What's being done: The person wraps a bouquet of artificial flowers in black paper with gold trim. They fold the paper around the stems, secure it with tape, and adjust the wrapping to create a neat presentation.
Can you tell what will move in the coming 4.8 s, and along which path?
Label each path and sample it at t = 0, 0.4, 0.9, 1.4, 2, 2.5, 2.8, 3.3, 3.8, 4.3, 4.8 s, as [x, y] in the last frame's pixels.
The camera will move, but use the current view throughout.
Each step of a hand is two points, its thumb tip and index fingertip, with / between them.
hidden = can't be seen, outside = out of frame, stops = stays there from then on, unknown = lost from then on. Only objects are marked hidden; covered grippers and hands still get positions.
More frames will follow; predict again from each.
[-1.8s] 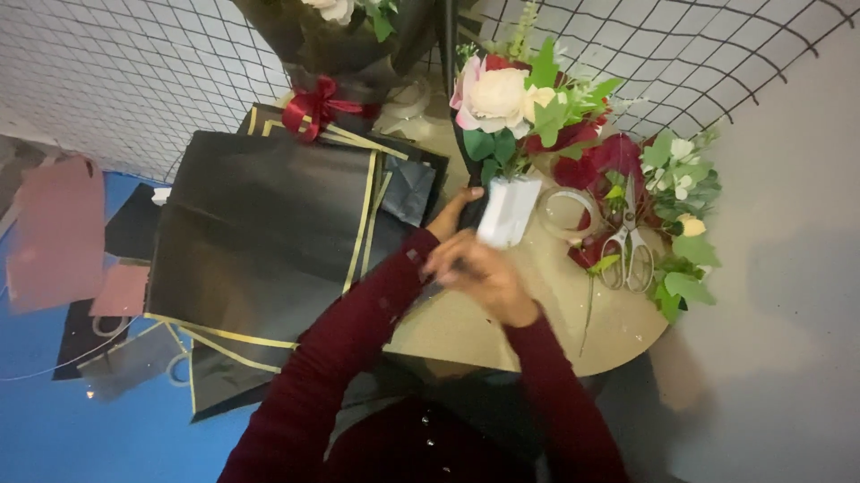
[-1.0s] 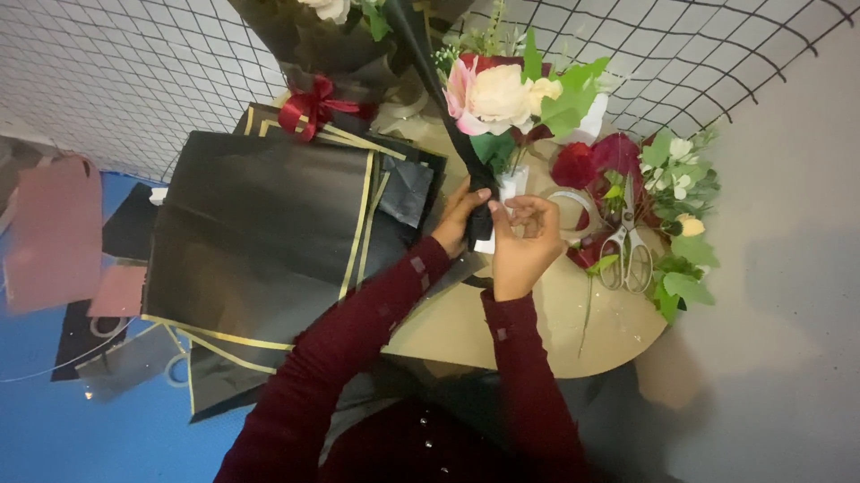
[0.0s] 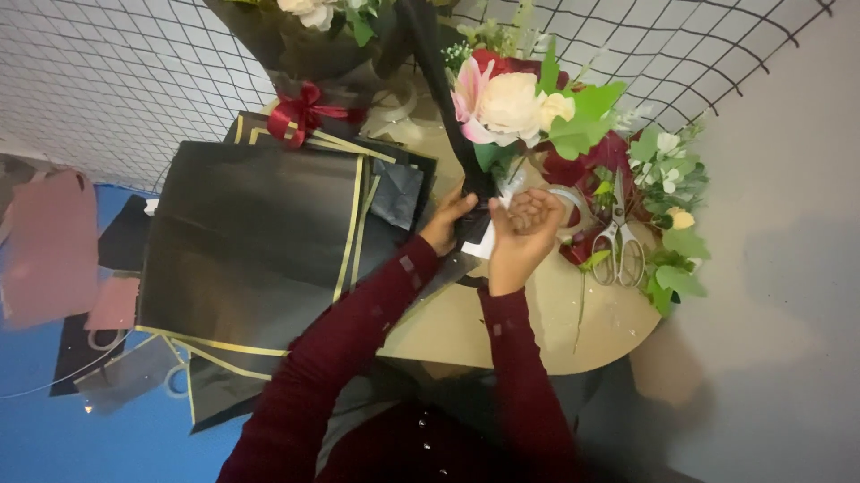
flower bouquet with white foam base and black wrap: [508, 123] [504, 122] [493, 116] [514, 150] [524, 155] [518, 145] [521, 150] [522, 153] [602, 138] [581, 135] [598, 132]
left hand: [478, 194]/[490, 174] [474, 190]/[488, 176] [463, 190]/[473, 188] [461, 211]/[472, 205] [472, 178]/[472, 163] [449, 115]/[466, 101] [400, 77]/[461, 84] [319, 8]/outside [513, 244]/[521, 213] [493, 208]/[479, 174] [501, 212]/[500, 183]
right hand: [492, 199]/[535, 192] [485, 201]/[540, 191] [494, 197]/[513, 185] [499, 222]/[506, 189] [508, 238]/[518, 206] [501, 227]/[519, 190] [500, 234]/[508, 199] [503, 230]/[526, 196] [530, 198]/[573, 188] [519, 202]/[555, 191] [534, 196]/[567, 182]

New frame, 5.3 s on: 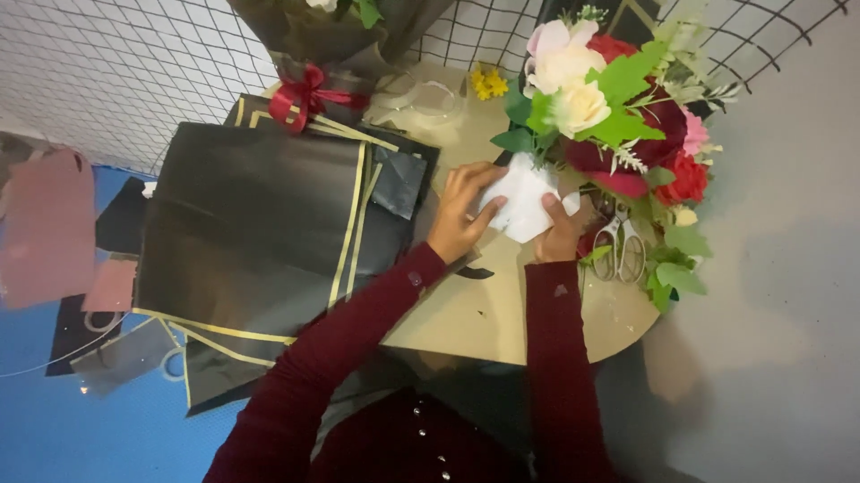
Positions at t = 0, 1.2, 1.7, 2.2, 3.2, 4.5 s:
flower bouquet with white foam base and black wrap: [602, 118] [602, 120] [592, 118] [538, 115] [526, 114] [528, 121]
left hand: [503, 199]/[504, 168] [505, 199]/[504, 170] [496, 192]/[495, 167] [512, 219]/[488, 160] [476, 193]/[476, 188] [483, 191]/[481, 185]
right hand: [534, 185]/[564, 172] [544, 188]/[557, 174] [531, 185]/[551, 171] [524, 206]/[531, 170] [452, 216]/[449, 214] [363, 312]/[365, 305]

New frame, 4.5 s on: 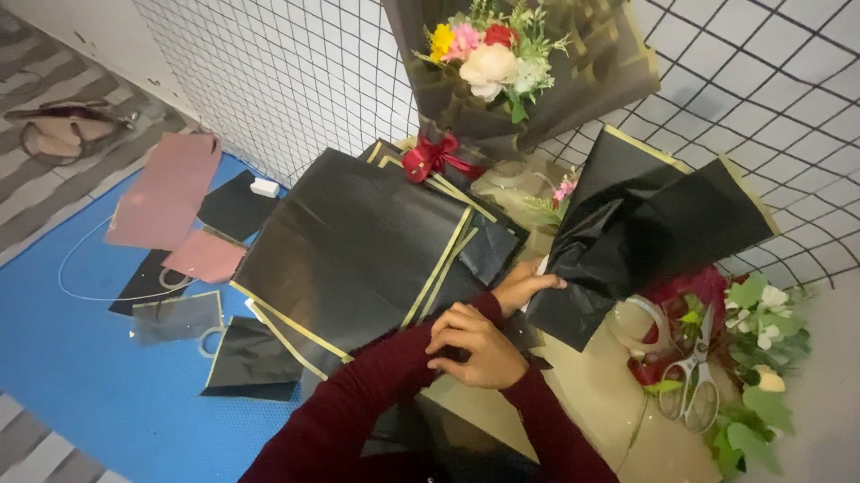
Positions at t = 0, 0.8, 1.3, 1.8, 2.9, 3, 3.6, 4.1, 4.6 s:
flower bouquet with white foam base and black wrap: [625, 235] [624, 238] [628, 229] [630, 229] [650, 233] [652, 231] [651, 231] [627, 213] [624, 210]
piece of clear tape: hidden [444, 364] [533, 302] [590, 285] [583, 285] [582, 285] [578, 289] [559, 282] [559, 282]
left hand: [563, 285]/[560, 277] [563, 283]/[563, 277] [562, 279]/[560, 279] [571, 287]/[573, 269] [575, 295]/[575, 268] [574, 293]/[576, 267] [572, 295]/[581, 269] [556, 281]/[564, 262] [557, 279]/[564, 263]
right hand: [427, 360]/[432, 354] [441, 355]/[445, 355] [538, 298]/[542, 291] [605, 284]/[610, 279] [589, 281]/[595, 272] [592, 282]/[597, 273] [592, 289]/[599, 279] [561, 297]/[563, 285] [559, 296]/[562, 281]

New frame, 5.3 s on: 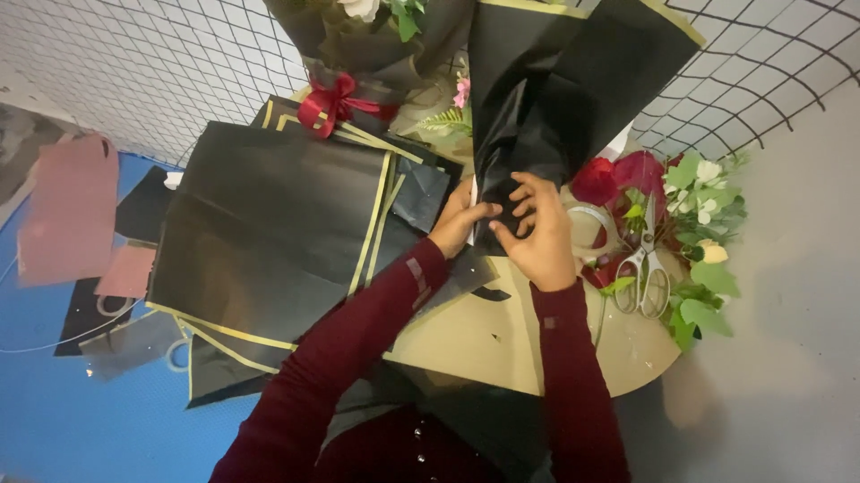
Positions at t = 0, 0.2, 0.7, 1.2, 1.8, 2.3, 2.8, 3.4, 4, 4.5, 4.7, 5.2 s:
flower bouquet with white foam base and black wrap: [544, 114] [544, 115] [545, 116] [542, 114] [538, 118] [547, 127] [547, 131] [542, 128] [566, 129] [562, 127] [572, 125] [578, 126]
left hand: [498, 205]/[499, 182] [498, 203]/[500, 180] [494, 190]/[493, 182] [495, 186]/[495, 172] [504, 200]/[494, 174] [499, 199]/[496, 172] [502, 203]/[497, 186] [498, 200]/[494, 166] [587, 308]/[601, 305] [589, 301]/[587, 298] [581, 294]/[578, 292] [522, 178]/[482, 111]
right hand: [495, 224]/[516, 176] [498, 218]/[521, 177] [500, 209]/[522, 195] [499, 219]/[515, 201] [525, 200]/[539, 199] [602, 187]/[596, 197] [497, 215]/[500, 227] [534, 203]/[565, 184] [540, 203]/[577, 194] [536, 200]/[573, 189] [549, 197]/[579, 194] [529, 196]/[579, 182]

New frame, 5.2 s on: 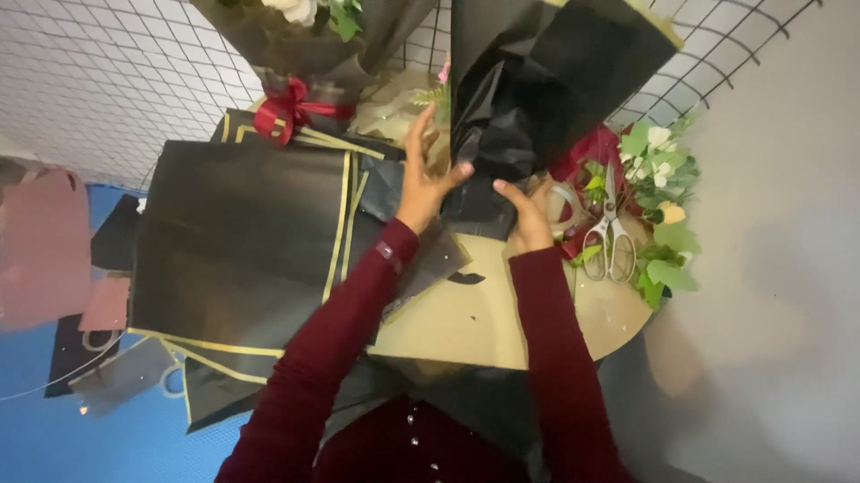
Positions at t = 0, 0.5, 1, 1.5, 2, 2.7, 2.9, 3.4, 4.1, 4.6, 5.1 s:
flower bouquet with white foam base and black wrap: [524, 105] [520, 113] [524, 110] [529, 114] [529, 113] [530, 113] [530, 111] [531, 112] [554, 135] [532, 136] [512, 147]
left hand: [476, 160]/[429, 100] [482, 181]/[451, 123] [482, 187]/[461, 130] [482, 187]/[433, 119] [481, 188]/[432, 120] [482, 188]/[435, 127] [481, 188]/[435, 127] [480, 189]/[436, 129] [492, 207]/[461, 159] [479, 215]/[442, 138] [476, 237]/[472, 178]
right hand: [488, 178]/[537, 159] [537, 156]/[609, 152] [480, 120]/[481, 118] [495, 174]/[496, 175] [486, 162]/[484, 156] [481, 167]/[481, 156] [480, 172]/[484, 161] [477, 168]/[509, 130] [491, 178]/[480, 180] [477, 184]/[470, 179] [536, 244]/[533, 231]

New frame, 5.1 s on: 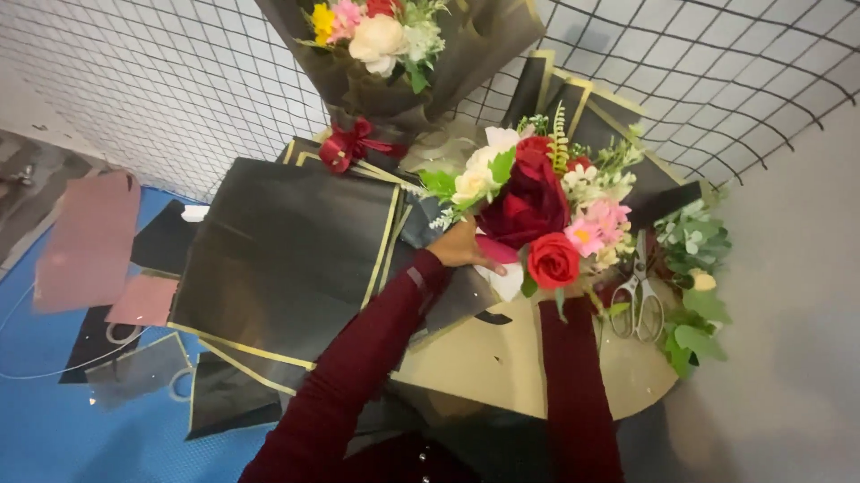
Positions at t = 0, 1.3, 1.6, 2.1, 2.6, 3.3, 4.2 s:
flower bouquet with white foam base and black wrap: [551, 201] [571, 194] [523, 207] [598, 179] [559, 203] stops
black paper sheet with gold trim: [285, 258] [285, 258] [285, 258] [285, 258] [285, 258] [268, 262] [255, 267]
black paper sheet with gold trim: hidden hidden hidden hidden [368, 290] [375, 254] [369, 252]
left hand: [509, 281]/[509, 225] [467, 202]/[475, 186] [471, 146]/[495, 148] [496, 120]/[520, 134] [392, 231]/[384, 197] [343, 242]/[331, 209] [306, 251]/[277, 212]
right hand: [566, 296]/[564, 282] [536, 280]/[542, 262] [539, 279]/[546, 264] [571, 263]/[583, 236] [543, 225]/[575, 231] [401, 232]/[421, 222] [418, 234]/[432, 217]

